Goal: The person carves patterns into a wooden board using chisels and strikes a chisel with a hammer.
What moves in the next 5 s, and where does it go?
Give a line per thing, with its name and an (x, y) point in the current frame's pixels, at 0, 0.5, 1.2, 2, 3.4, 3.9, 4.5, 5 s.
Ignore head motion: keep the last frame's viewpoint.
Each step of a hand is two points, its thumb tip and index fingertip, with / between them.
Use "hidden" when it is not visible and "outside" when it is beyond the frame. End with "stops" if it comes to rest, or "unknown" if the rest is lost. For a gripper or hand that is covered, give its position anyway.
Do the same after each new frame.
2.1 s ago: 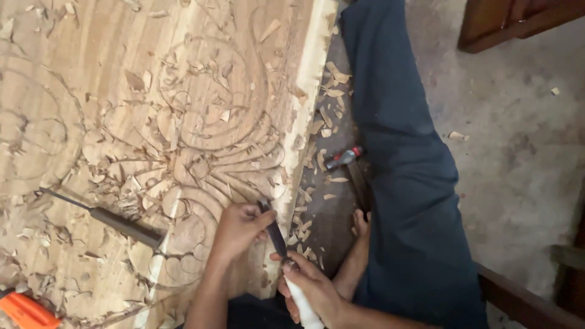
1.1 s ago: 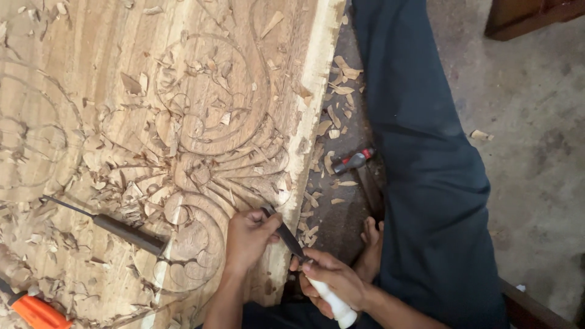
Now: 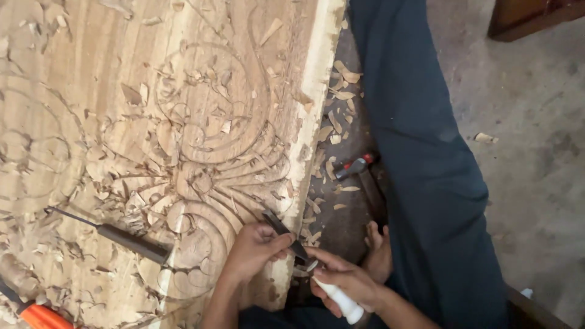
white-handled chisel: (312, 265) (315, 264) (311, 262) (305, 255) (315, 263) (317, 261) (318, 260) (303, 247)
left hand: (290, 237)/(287, 246) (289, 232)/(289, 240) (281, 231)/(282, 237) (277, 224)/(278, 234) (288, 231)/(290, 243) (289, 228)/(288, 244) (284, 231)/(290, 243) (276, 223)/(282, 234)
right hand: (319, 273)/(308, 253) (322, 268)/(309, 251) (317, 267)/(305, 247) (307, 258)/(290, 239) (333, 279)/(325, 258) (337, 278)/(328, 256) (338, 277)/(329, 257) (328, 269)/(319, 248)

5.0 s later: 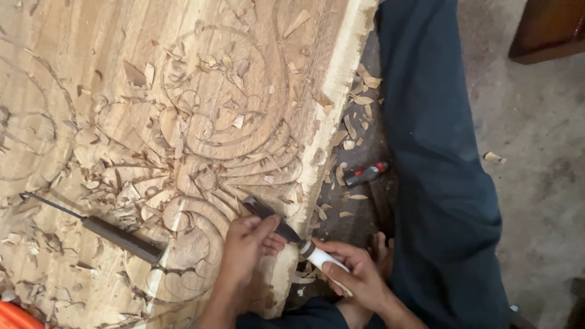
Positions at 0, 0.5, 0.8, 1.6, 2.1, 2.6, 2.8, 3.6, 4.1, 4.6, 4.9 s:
white-handled chisel: (305, 247) (324, 255) (321, 254) (295, 242) (323, 250) (323, 245) (318, 241) (308, 243) (312, 233) (312, 236) (302, 232)
left hand: (279, 221)/(284, 233) (294, 226)/(294, 244) (291, 226)/(293, 242) (264, 215)/(269, 223) (289, 224)/(292, 241) (290, 220)/(292, 235) (286, 215)/(289, 231) (273, 219)/(281, 227) (277, 208)/(281, 221) (276, 212)/(280, 223) (267, 207)/(271, 218)
right hand: (330, 270)/(320, 247) (346, 271)/(334, 249) (342, 268)/(330, 248) (318, 259)/(309, 237) (348, 261)/(340, 241) (347, 256)/(336, 236) (342, 255)/(331, 235) (330, 257)/(320, 235) (338, 246)/(327, 225) (334, 247)/(321, 227) (324, 246)/(313, 226)

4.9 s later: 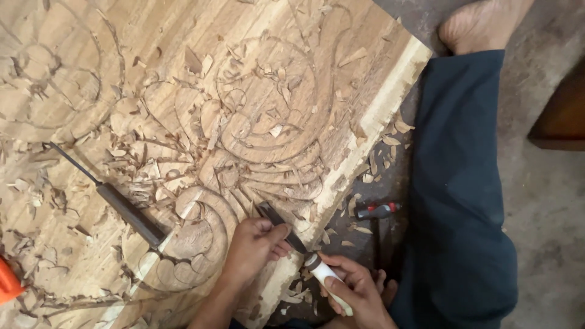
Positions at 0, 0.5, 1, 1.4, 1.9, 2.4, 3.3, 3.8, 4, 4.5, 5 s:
white-handled chisel: (311, 260) (305, 259) (320, 260) (316, 255) (310, 255) (293, 257) (300, 240) (309, 243) (308, 242) (303, 240) (296, 238)
left hand: (286, 225)/(286, 238) (278, 231)/(283, 234) (296, 231)/(294, 241) (291, 227)/(291, 236) (284, 222)/(286, 233) (266, 227)/(270, 232) (273, 210)/(278, 219) (281, 213)/(284, 225) (280, 212)/(284, 224) (274, 210)/(278, 222) (266, 204)/(271, 217)
right hand: (328, 280)/(320, 257) (323, 281)/(314, 256) (341, 278)/(330, 256) (335, 274)/(326, 253) (326, 274)/(318, 252) (310, 280)/(303, 254) (319, 260)/(312, 237) (328, 262)/(318, 241) (325, 262)/(318, 240) (319, 260)/(313, 236) (310, 261)/(305, 236)

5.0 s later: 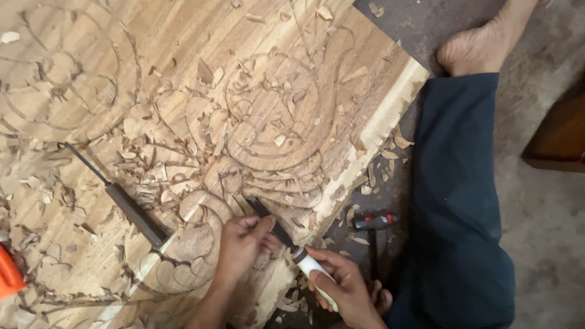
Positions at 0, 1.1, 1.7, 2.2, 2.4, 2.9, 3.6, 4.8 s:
white-handled chisel: (298, 254) (363, 244) (320, 267) (314, 254) (317, 256) (314, 253) (308, 247) (336, 217)
left hand: (270, 219)/(274, 232) (231, 203)/(218, 176) (308, 263)/(309, 269) (317, 259)/(318, 264) (319, 259)/(322, 266) (313, 256)/(317, 261) (310, 252)/(313, 257) (187, 208)/(185, 180)
right hand: (312, 278)/(307, 252) (343, 283)/(368, 242) (342, 288)/(341, 254) (339, 283)/(337, 252) (340, 283)/(336, 254) (337, 276)/(332, 246) (333, 270)/(327, 242) (333, 250)/(336, 219)

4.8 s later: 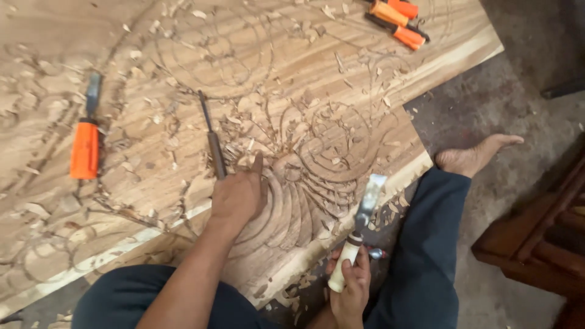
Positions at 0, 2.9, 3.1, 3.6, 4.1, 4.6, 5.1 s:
white-handled chisel: (356, 236) (358, 152) stops
orange-handled wide gouge: hidden outside outside outside outside (316, 84) (301, 140)
red and black ball-peen hammer: (376, 254) hidden hidden hidden hidden hidden (399, 255)
orange-handled narrow chisel: (395, 5) outside outside outside stops
right hand: (347, 261)/(353, 240) outside outside outside outside (336, 149)/(334, 152) (388, 266)/(397, 263)

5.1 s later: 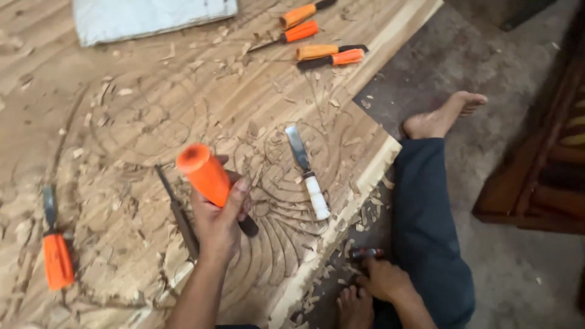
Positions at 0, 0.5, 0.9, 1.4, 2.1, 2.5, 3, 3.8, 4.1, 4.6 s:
orange-handled wide gouge: (218, 189) (228, 182) (237, 177) (237, 183) (211, 188) (216, 193) (226, 194) (239, 197) (271, 229) (212, 202)
red and black ball-peen hammer: (367, 257) (376, 261) (425, 235) (255, 120) (362, 210) (361, 232) (359, 229) (269, 157) (287, 186) (341, 202)
left hand: (238, 183)/(223, 168) (245, 174)/(241, 180) (257, 171)/(254, 184) (255, 179)/(251, 190) (240, 186)/(233, 193) (232, 184)/(228, 188) (248, 191)/(240, 198) (263, 195)/(256, 197) (281, 235)/(271, 220) (230, 193)/(225, 201)
right hand: (359, 271)/(367, 265) (365, 276)/(379, 259) (410, 234)/(423, 215) (259, 140)/(268, 131) (347, 211)/(348, 212) (351, 230)/(349, 228) (345, 230)/(347, 227) (269, 181)/(275, 169) (291, 206)/(294, 187) (330, 219)/(333, 211)

